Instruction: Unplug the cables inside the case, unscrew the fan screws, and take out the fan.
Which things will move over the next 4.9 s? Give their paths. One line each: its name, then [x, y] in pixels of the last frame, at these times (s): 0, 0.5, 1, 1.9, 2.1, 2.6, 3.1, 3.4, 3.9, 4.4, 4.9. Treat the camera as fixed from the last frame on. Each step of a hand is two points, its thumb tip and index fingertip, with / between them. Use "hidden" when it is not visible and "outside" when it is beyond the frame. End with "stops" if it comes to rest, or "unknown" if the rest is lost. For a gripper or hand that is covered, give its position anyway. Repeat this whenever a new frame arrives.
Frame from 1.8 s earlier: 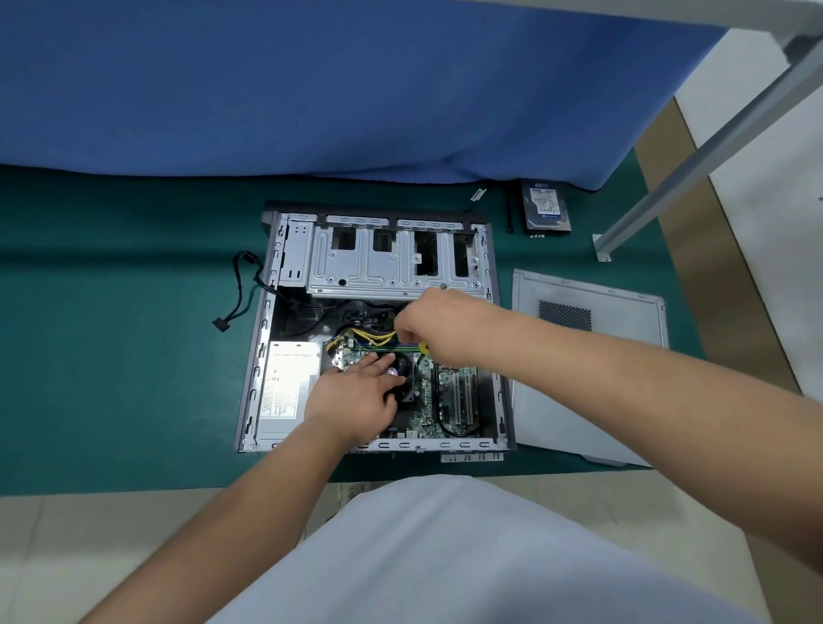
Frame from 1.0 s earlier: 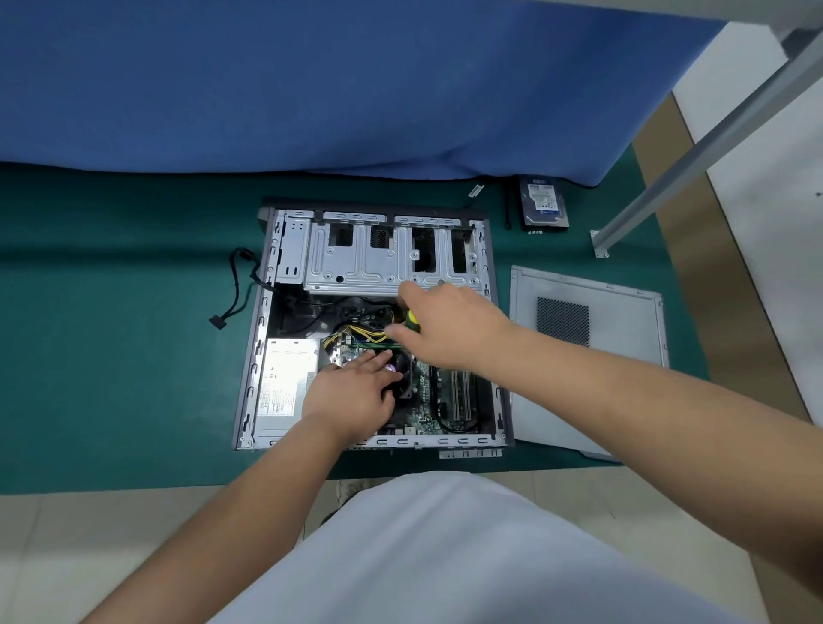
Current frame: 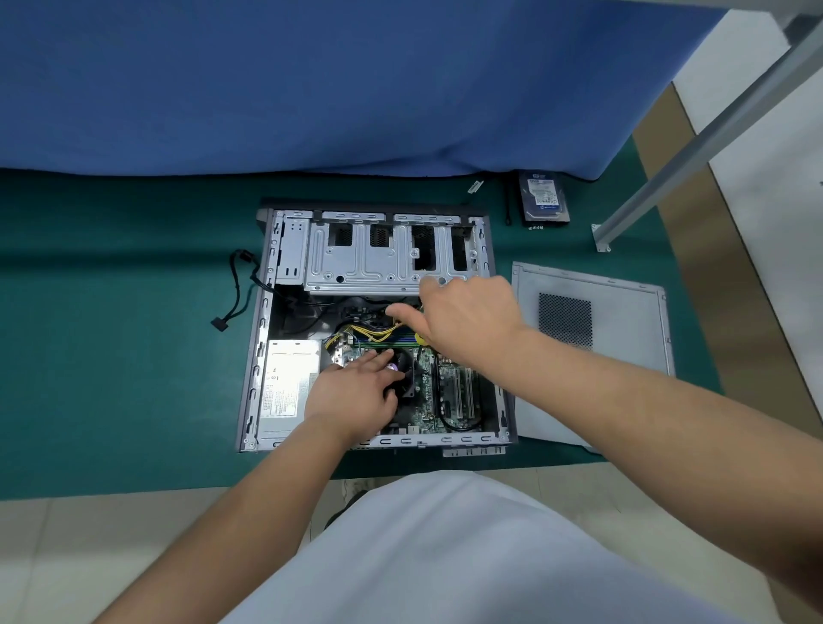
green and yellow screwdriver: [420, 338] [427, 338] [428, 333] [446, 356] [446, 355] [435, 369] [417, 374] [423, 375] [422, 373] [414, 378] [414, 382]
left hand: [393, 385]/[402, 365] [394, 385]/[403, 365] [392, 385]/[402, 364] [392, 386]/[401, 365] [392, 386]/[400, 366] [392, 385]/[401, 366] [383, 378]/[393, 358] [316, 354]/[317, 327] [314, 357]/[315, 330] stops
right hand: [393, 307]/[431, 291] [403, 312]/[428, 299] [427, 326]/[426, 303] [449, 348]/[456, 330] [449, 348]/[457, 330] [440, 373]/[429, 357] [417, 370]/[423, 350] [402, 346]/[440, 331] [403, 348]/[440, 337] [400, 355]/[426, 337] [405, 359]/[424, 343]

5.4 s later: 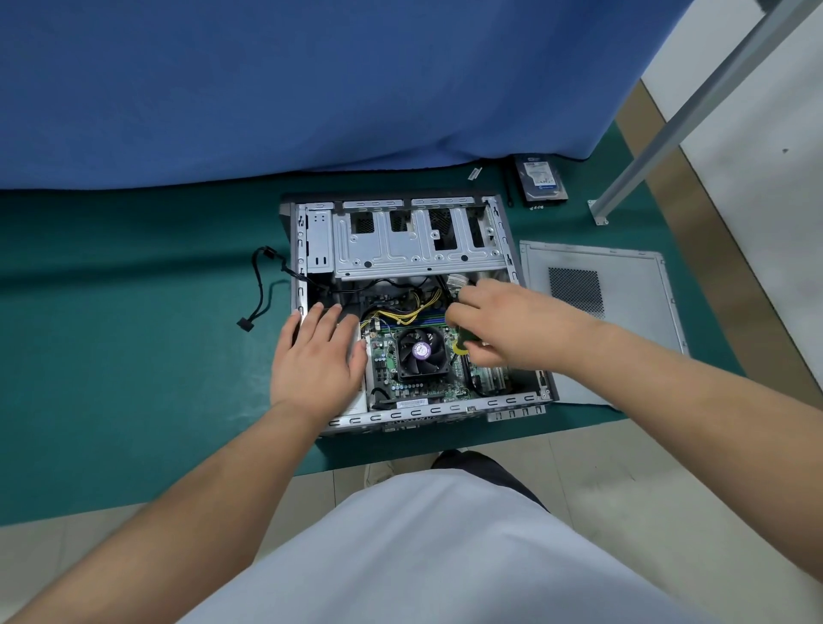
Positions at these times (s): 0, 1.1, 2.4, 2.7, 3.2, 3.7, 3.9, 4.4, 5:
green and yellow screwdriver: [460, 346] [461, 340] [465, 341] [470, 337] [469, 337] [469, 339] [468, 340] [473, 329] [427, 306]
right hand: [462, 340]/[457, 318] [445, 316]/[466, 300] [458, 327]/[473, 309] [467, 319]/[482, 299] [461, 309]/[499, 307] [461, 316]/[480, 297] [479, 335]/[476, 315] [472, 321]/[481, 292] [434, 295]/[445, 273]

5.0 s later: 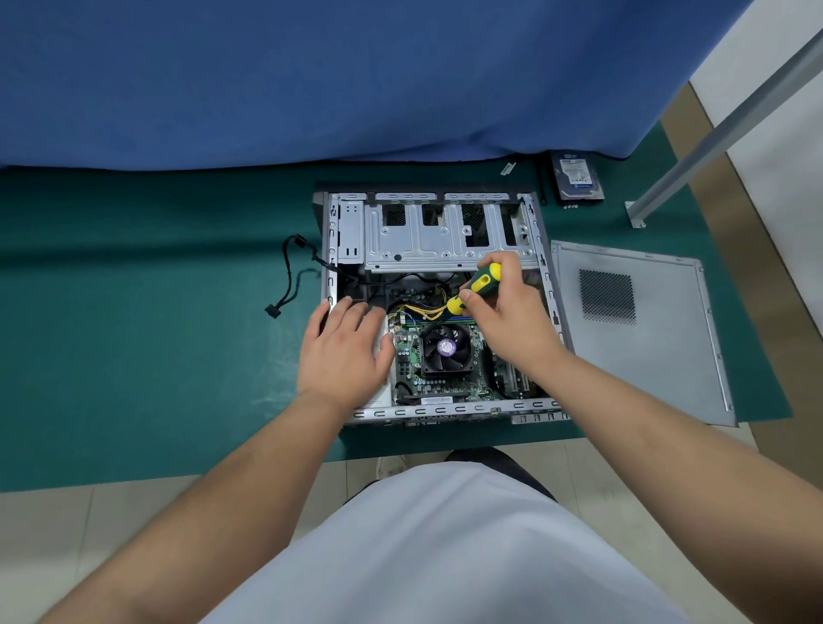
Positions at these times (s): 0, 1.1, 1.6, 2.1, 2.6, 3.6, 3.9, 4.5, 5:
green and yellow screwdriver: [458, 304] [423, 301] [421, 306] [418, 309] [423, 310] [409, 315] [420, 307] [415, 316] [415, 317]
left hand: [383, 332]/[375, 313] [383, 332]/[374, 312] [380, 330]/[371, 311] [382, 330]/[373, 310] [380, 367]/[375, 328] stops
right hand: [466, 293]/[479, 271] [414, 296]/[436, 276] [402, 284]/[445, 272] [397, 278]/[428, 265] [403, 276]/[434, 262] [400, 300]/[404, 278] [395, 278]/[428, 266] [415, 305]/[411, 284] [409, 315]/[415, 288]

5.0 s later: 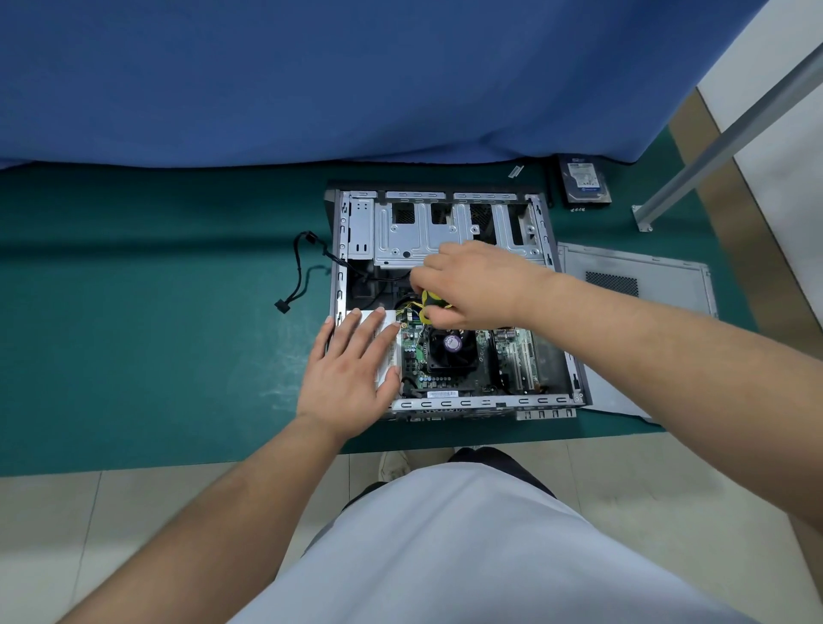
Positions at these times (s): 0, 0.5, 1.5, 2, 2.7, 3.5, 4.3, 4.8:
green and yellow screwdriver: [427, 313] [434, 306] [432, 315] [432, 318] [420, 310] [448, 325] [450, 325] [433, 346]
right hand: [421, 310]/[427, 285] [429, 293]/[433, 274] [439, 298]/[424, 303] [446, 305]/[432, 316] [424, 302]/[406, 288] [451, 313]/[452, 291] [456, 311]/[457, 290] [428, 340]/[424, 319]

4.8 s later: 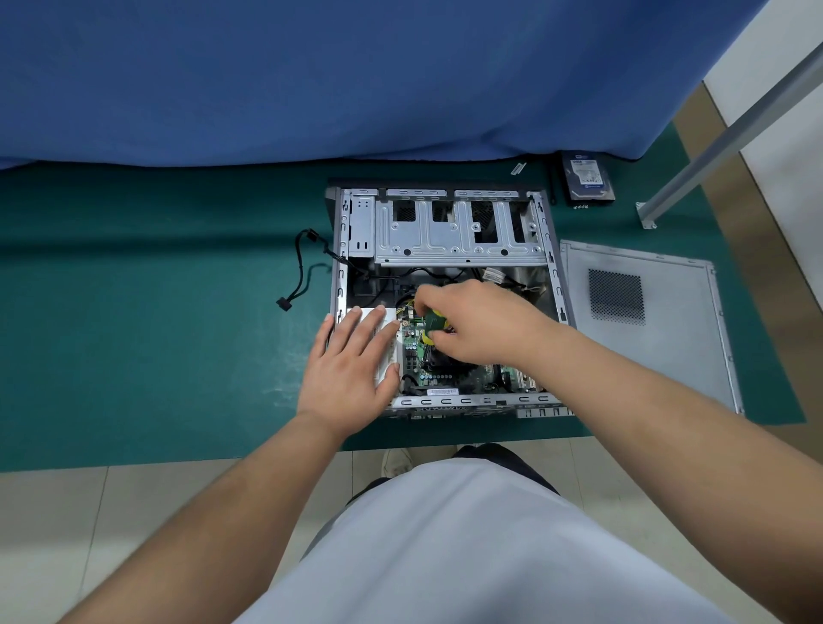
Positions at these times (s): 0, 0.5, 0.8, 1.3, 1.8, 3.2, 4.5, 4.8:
green and yellow screwdriver: [430, 337] [427, 338] [420, 338] [421, 337] [417, 330] [425, 333] [427, 333] [419, 321]
right hand: [424, 331]/[421, 310] [413, 312]/[428, 284] [416, 332]/[419, 311] [419, 323]/[422, 301] [408, 327]/[417, 299] [400, 303]/[430, 285] [403, 308]/[425, 291] [397, 319]/[420, 299]

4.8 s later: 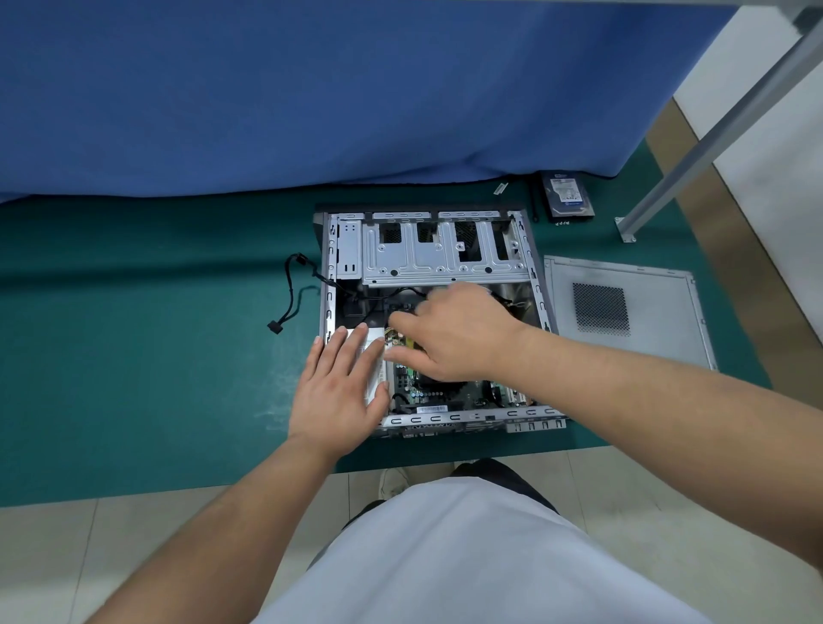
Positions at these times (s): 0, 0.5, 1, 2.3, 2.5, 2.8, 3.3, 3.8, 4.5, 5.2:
green and yellow screwdriver: [410, 346] hidden hidden [559, 261] [576, 265] [539, 307] [533, 308] hidden hidden hidden
black CPU cooling fan: [440, 380] [440, 380] [440, 380] [440, 380] [440, 380] [440, 380] [440, 380] [440, 380] [442, 365] [504, 243]
left hand: [378, 381]/[374, 339] [378, 381]/[374, 340] [378, 381]/[374, 341] [530, 230]/[532, 231] [476, 251]/[470, 230] [469, 260]/[459, 231] [467, 263]/[457, 234] [440, 338]/[447, 327] [432, 382]/[430, 334] [526, 274]/[503, 214]
right hand: [389, 345]/[411, 324] [390, 330]/[416, 316] [398, 331]/[408, 316] [562, 271]/[557, 290] [568, 281]/[570, 298] [550, 326]/[547, 329] [537, 323]/[541, 327] [504, 284]/[498, 279] [460, 388]/[451, 334] [525, 268]/[499, 197]

